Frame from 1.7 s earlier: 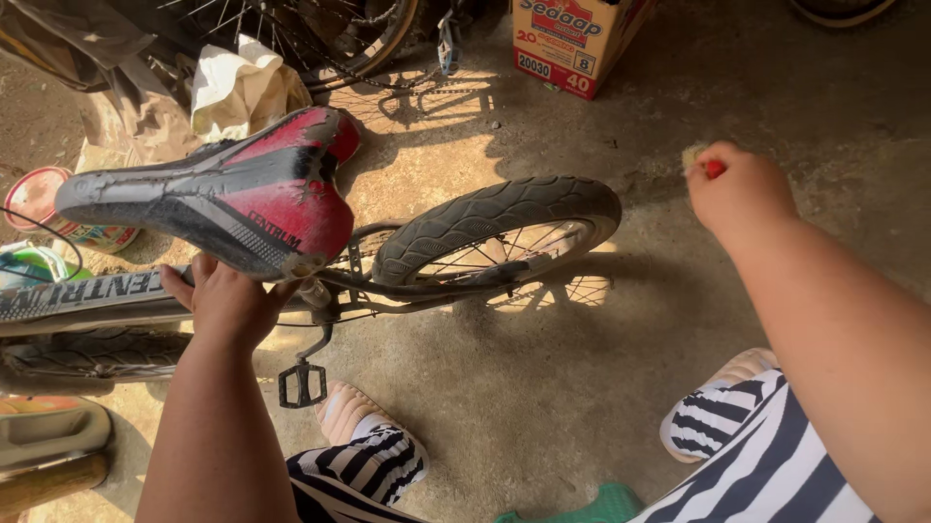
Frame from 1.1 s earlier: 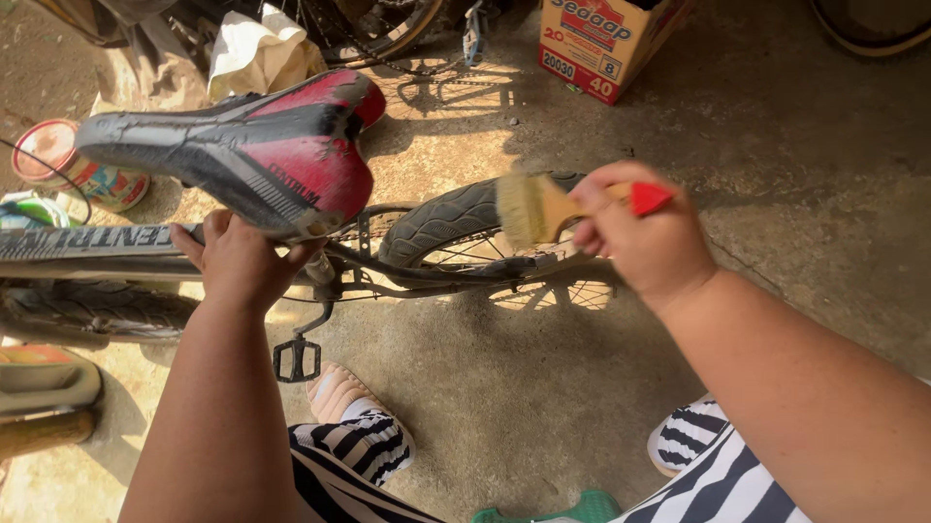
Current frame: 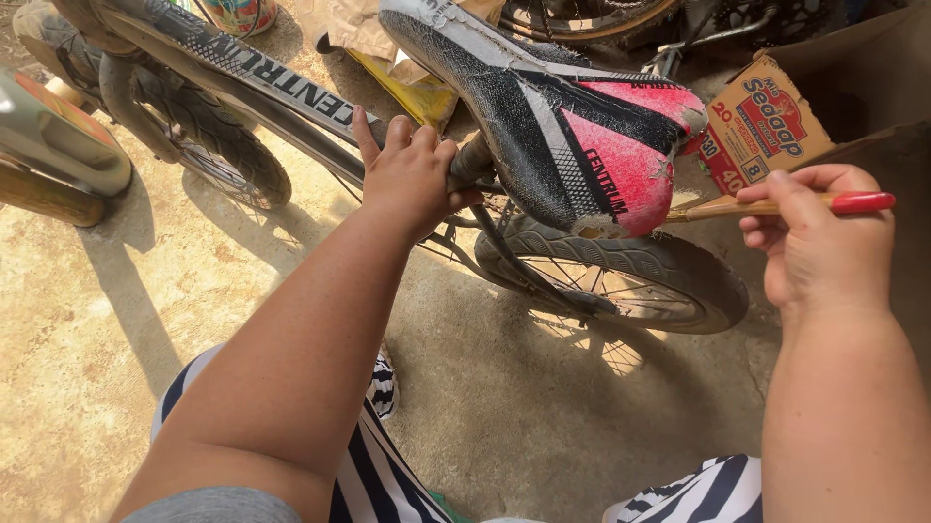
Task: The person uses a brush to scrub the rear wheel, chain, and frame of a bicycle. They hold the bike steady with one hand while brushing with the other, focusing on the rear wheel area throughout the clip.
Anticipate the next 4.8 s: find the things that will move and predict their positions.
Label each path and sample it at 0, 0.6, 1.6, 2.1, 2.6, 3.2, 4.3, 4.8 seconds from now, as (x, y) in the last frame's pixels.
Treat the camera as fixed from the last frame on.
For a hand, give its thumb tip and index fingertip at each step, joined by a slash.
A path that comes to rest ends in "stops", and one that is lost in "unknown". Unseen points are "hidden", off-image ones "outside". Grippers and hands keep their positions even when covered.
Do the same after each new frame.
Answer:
wooden paintbrush with red handle tip: (745, 206) (782, 204) (785, 248) (873, 249) (883, 328) (759, 318) (753, 317) (755, 283)
left hand: (482, 205)/(447, 148) (481, 191)/(449, 145) (463, 175)/(461, 104) (472, 178)/(471, 96) (473, 182)/(477, 109) (478, 173)/(469, 118) (470, 172)/(441, 121) (473, 175)/(444, 125)
right hand: (769, 172)/(784, 176) (813, 159)/(822, 177) (845, 240)/(836, 246) (902, 261)/(897, 264) (850, 316)/(863, 337) (740, 363)/(757, 367) (795, 311)/(790, 313) (773, 301)/(761, 301)

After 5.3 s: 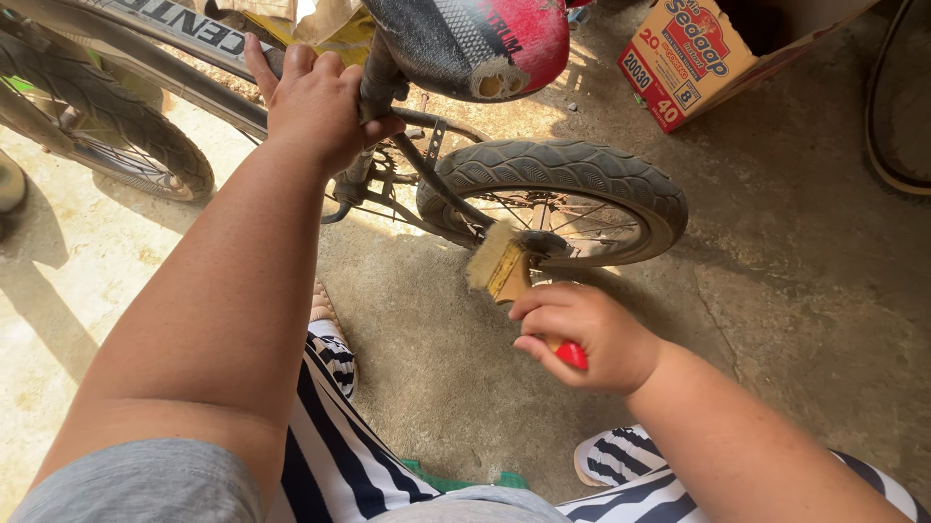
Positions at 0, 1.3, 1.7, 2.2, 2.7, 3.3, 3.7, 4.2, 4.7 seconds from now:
wooden paintbrush with red handle tip: (518, 289) (579, 281) (600, 276) (585, 270) (577, 260) (568, 271) (608, 249) (585, 261) (604, 240)
small Centrum bicycle with red and black saddle: (367, 134) (377, 109) (378, 117) (382, 120) (382, 131) (374, 139) (373, 132) stops
left hand: (404, 129)/(367, 88) (408, 112)/(367, 63) (410, 117)/(368, 72) (413, 117)/(374, 74) (415, 124)/(375, 76) (408, 123)/(374, 76) (400, 117)/(383, 103) stops
right hand: (526, 342)/(530, 331) (572, 320)/(571, 311) (596, 324)/(584, 318) (592, 320)/(583, 316) (585, 303)/(578, 296) (591, 318)/(581, 314) (603, 305)/(583, 297) (599, 305)/(581, 298) (602, 295)/(587, 290)

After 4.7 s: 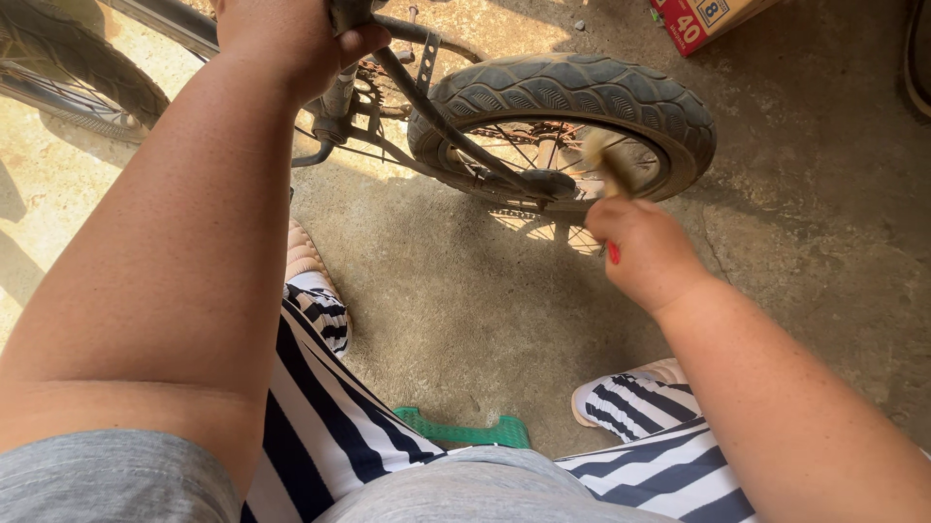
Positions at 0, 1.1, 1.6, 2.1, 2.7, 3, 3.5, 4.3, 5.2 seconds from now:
wooden paintbrush with red handle tip: (610, 186) (610, 185) (637, 189) (648, 180) (632, 208) (651, 199) (640, 200) (659, 200) (661, 192)
small Centrum bicycle with red and black saddle: (346, 61) (349, 66) (365, 28) (364, 29) (374, 30) (369, 37) (368, 35) (367, 34) (370, 25)
left hand: (377, 44)/(358, 30) (384, 51)/outside (401, 34)/outside (402, 36)/outside (405, 28)/outside (396, 36)/outside (393, 36)/outside (392, 29)/outside (396, 26)/outside
right hand: (606, 246)/(591, 241) (631, 185)/(622, 189) (621, 176)/(624, 181) (663, 165)/(658, 177) (624, 223)/(629, 219) (650, 206)/(648, 206) (648, 198)/(637, 206) (651, 179)/(643, 193) (664, 175)/(656, 187)

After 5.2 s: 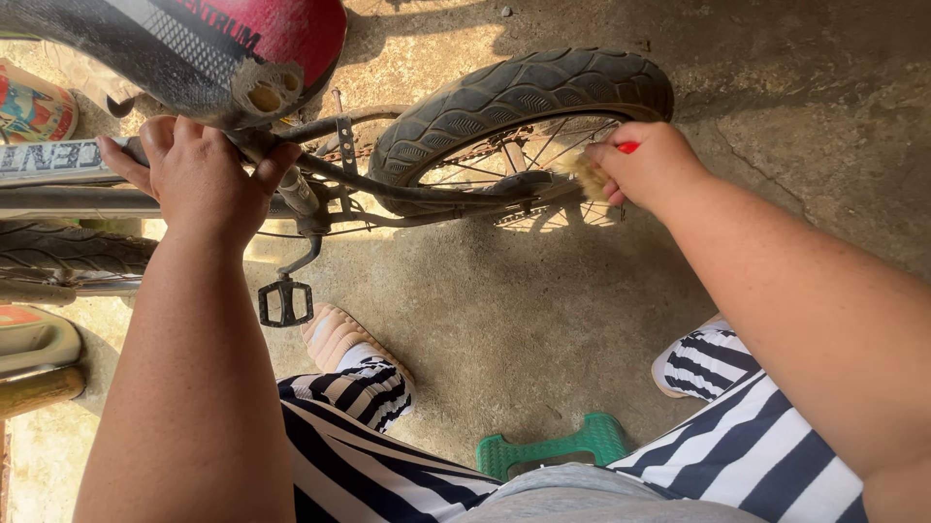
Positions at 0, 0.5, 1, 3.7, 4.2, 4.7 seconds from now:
wooden paintbrush with red handle tip: (598, 164) (579, 162) (537, 183) (501, 159) (504, 161) (525, 151)
small Centrum bicycle with red and black saddle: (279, 167) (279, 179) (269, 194) hidden hidden hidden
left hand: (295, 158)/(242, 156) (294, 167)/(231, 153) (277, 169)/(246, 156) unknown
right hand: (589, 149)/(593, 160) (563, 159)/(571, 165) (534, 183)/(535, 185) (516, 167)/(513, 152) (513, 167)/(510, 154) (520, 158)/(519, 145)

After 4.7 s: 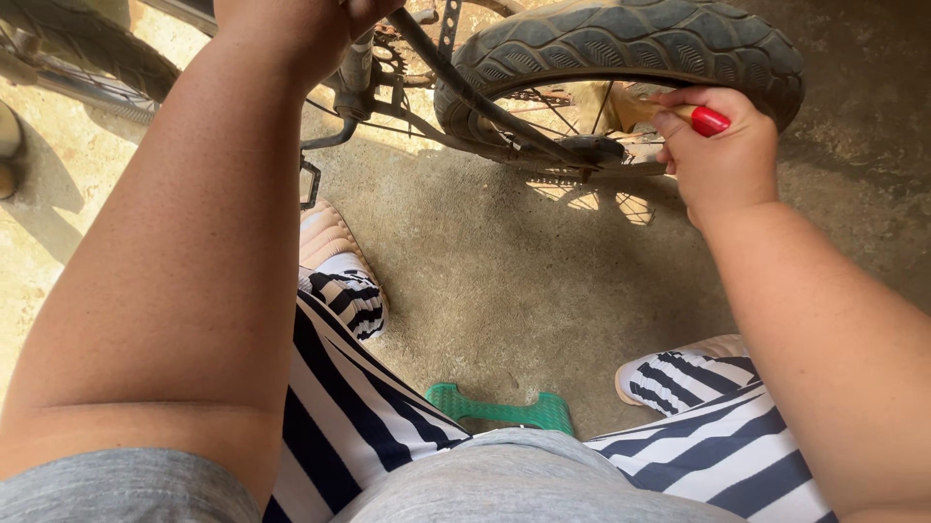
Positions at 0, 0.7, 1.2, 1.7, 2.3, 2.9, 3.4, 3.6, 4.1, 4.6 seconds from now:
wooden paintbrush with red handle tip: (658, 110) (719, 190) (720, 191) (676, 177) (656, 190) (653, 208) (749, 203) (711, 178) (727, 50) (708, 82)
small Centrum bicycle with red and black saddle: hidden (377, 18) (383, 16) (377, 18) (369, 19) (362, 37) (375, 41) (377, 43) (350, 34) (351, 52)
right hand: (650, 116)/(654, 102) (742, 182)/(745, 177) (723, 185)/(726, 180) (680, 175)/(683, 168) (681, 197)/(679, 192) (661, 212)/(664, 205) (768, 199)/(771, 195) (734, 177)/(734, 170) (721, 114)/(723, 87) (656, 156)/(678, 109)

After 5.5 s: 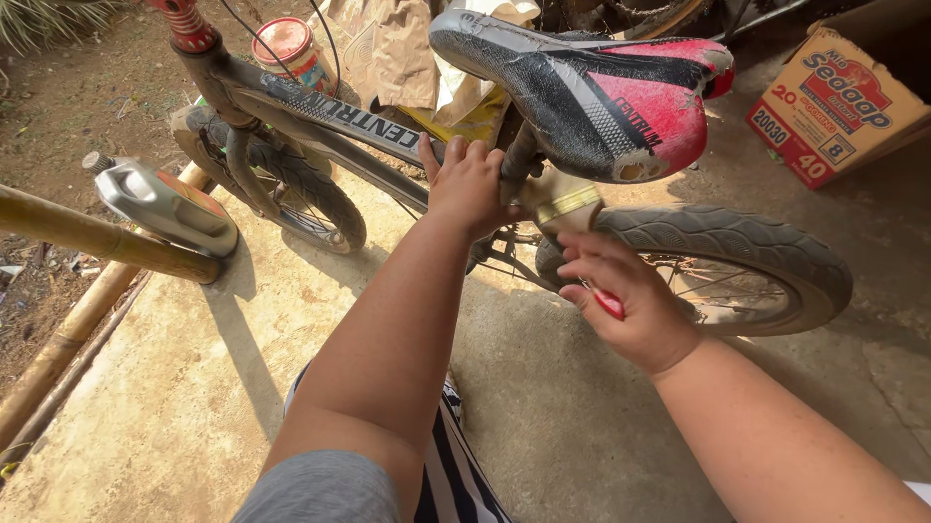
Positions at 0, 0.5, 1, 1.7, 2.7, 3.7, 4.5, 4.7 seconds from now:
wooden paintbrush with red handle tip: (575, 237) (605, 244) (669, 227) (624, 254) (899, 193) (819, 130) (678, 332) (565, 281)
left hand: (531, 224)/(500, 168) (541, 228)/(508, 158) (541, 229)/(508, 172) (535, 228)/(532, 173) (546, 228)/(509, 170) (531, 229)/(504, 183) (534, 221)/(504, 174) (531, 216)/(507, 173)
right hand: (573, 294)/(577, 277) (592, 292)/(598, 283) (616, 274)/(624, 271) (592, 305)/(599, 302) outside/(879, 197) (778, 203)/(774, 207) (646, 401)/(658, 396) (576, 368)/(580, 352)

